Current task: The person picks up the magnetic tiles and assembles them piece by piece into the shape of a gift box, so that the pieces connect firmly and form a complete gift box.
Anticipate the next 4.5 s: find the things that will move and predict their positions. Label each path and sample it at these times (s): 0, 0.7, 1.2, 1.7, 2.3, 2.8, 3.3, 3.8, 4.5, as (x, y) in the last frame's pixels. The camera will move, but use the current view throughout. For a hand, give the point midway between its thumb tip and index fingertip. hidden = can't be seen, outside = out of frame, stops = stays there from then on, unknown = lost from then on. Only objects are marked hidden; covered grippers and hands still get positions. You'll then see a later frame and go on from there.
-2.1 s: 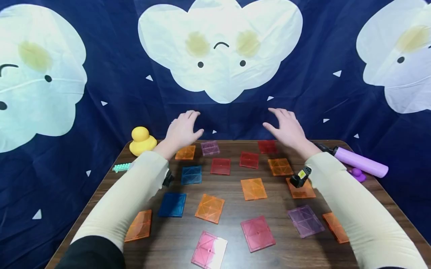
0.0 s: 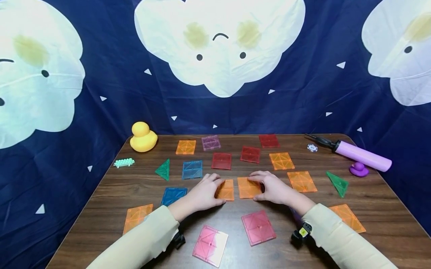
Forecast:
red square magnetic tile: (251, 155) (251, 155) (251, 155) (251, 155) (250, 154) (247, 164) (246, 169) stops
left hand: (220, 191) (222, 191) (226, 195) (232, 200) (231, 198) (231, 198) (231, 198) (219, 172) (219, 176)
right hand: (245, 189) (243, 189) (242, 189) (246, 164) (245, 156) (242, 166) (241, 173) unknown

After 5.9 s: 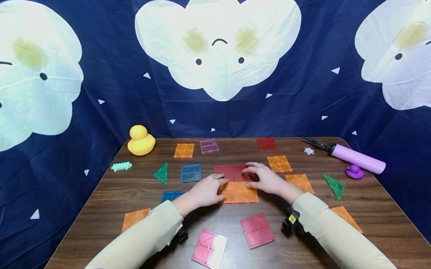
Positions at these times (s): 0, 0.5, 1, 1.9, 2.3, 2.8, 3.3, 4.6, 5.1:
pinkish-red square magnetic tile: (257, 231) (257, 231) (257, 231) (251, 217) stops
pinkish-red square magnetic tile: (209, 249) (209, 249) (209, 249) (209, 249) (209, 249) (209, 249) (209, 249) (226, 216) (227, 217)
left hand: (222, 190) (222, 189) (222, 189) (222, 189) (222, 190) (222, 190) (215, 225) (222, 220) (223, 219)
right hand: (239, 179) (244, 192) (247, 229) (243, 222) (239, 222) (232, 214) (234, 209) (236, 209) (263, 189)

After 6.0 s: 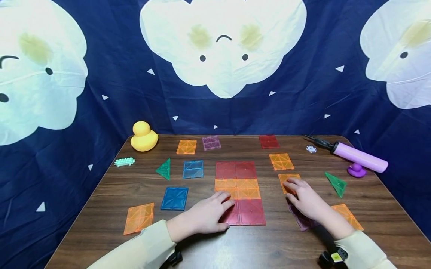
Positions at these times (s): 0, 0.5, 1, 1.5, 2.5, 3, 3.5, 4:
orange square magnetic tile: (292, 185) (272, 187) stops
purple square magnetic tile: (302, 217) (302, 217) (302, 217) (302, 217) (292, 216) (275, 213) stops
left hand: (227, 214) (227, 215) (227, 215) (227, 215) (227, 215) (227, 215) (225, 212) (191, 202)
right hand: (280, 190) (263, 192) (260, 193) (278, 197) (283, 209) (267, 208) (262, 207) (262, 208)

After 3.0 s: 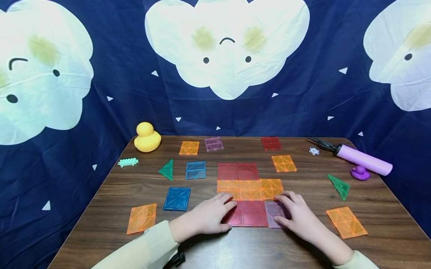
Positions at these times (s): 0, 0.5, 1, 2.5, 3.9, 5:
dark blue square magnetic tile: (177, 199) (177, 199) (177, 199) (207, 191) stops
orange square magnetic tile: (142, 218) (142, 218) (142, 218) (142, 218) (171, 220) (205, 213)
left hand: (229, 216) (227, 213) (193, 202) (203, 203) (179, 236) (208, 229)

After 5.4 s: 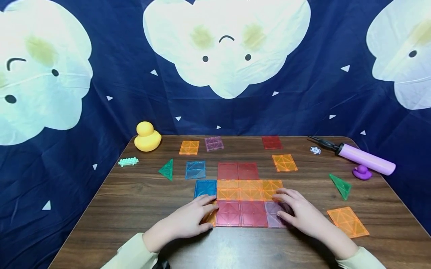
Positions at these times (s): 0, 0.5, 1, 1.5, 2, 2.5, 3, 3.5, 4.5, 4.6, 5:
pinkish-red square magnetic tile: (253, 214) (253, 214) (253, 214) (253, 214) (252, 208) (252, 206) stops
pinkish-red square magnetic tile: (228, 214) (228, 214) (228, 214) (228, 214) (228, 207) (228, 205) stops
purple square magnetic tile: (276, 214) (276, 214) (276, 214) (276, 214) (277, 209) (279, 205) (280, 200) stops
orange square magnetic tile: (207, 214) (208, 215) (208, 215) (208, 215) (209, 208) (207, 206) stops
orange square magnetic tile: (348, 222) (348, 222) (341, 225) (312, 238) (310, 239) (280, 247) (256, 232) stops
light blue square magnetic tile: (195, 170) (195, 170) (195, 170) (195, 170) (195, 170) (195, 170) (195, 170) (195, 170) (181, 175) (179, 177) (179, 182)
left hand: (210, 216) (211, 213) (211, 213) (211, 212) (212, 205) unknown
right hand: (270, 206) (315, 213) (329, 228) (302, 242) (298, 245) (270, 251) (245, 236) (245, 233) (251, 210) stops

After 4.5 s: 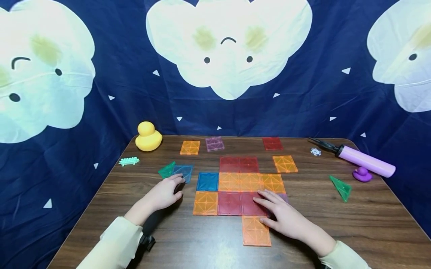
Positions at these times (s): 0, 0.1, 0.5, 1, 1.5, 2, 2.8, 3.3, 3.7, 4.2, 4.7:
light blue square magnetic tile: (182, 174) (180, 177) (180, 181) (180, 180) (183, 185) (171, 207) (199, 243) (230, 231) (232, 230) (224, 218) (224, 218)
green triangular magnetic tile: (168, 171) (166, 173) (166, 175) (166, 174) (159, 176) stops
left hand: (178, 186) (177, 190) (171, 190) (169, 189) (169, 193) (157, 218) (187, 264) (219, 253) (232, 244) (243, 240) (244, 236)

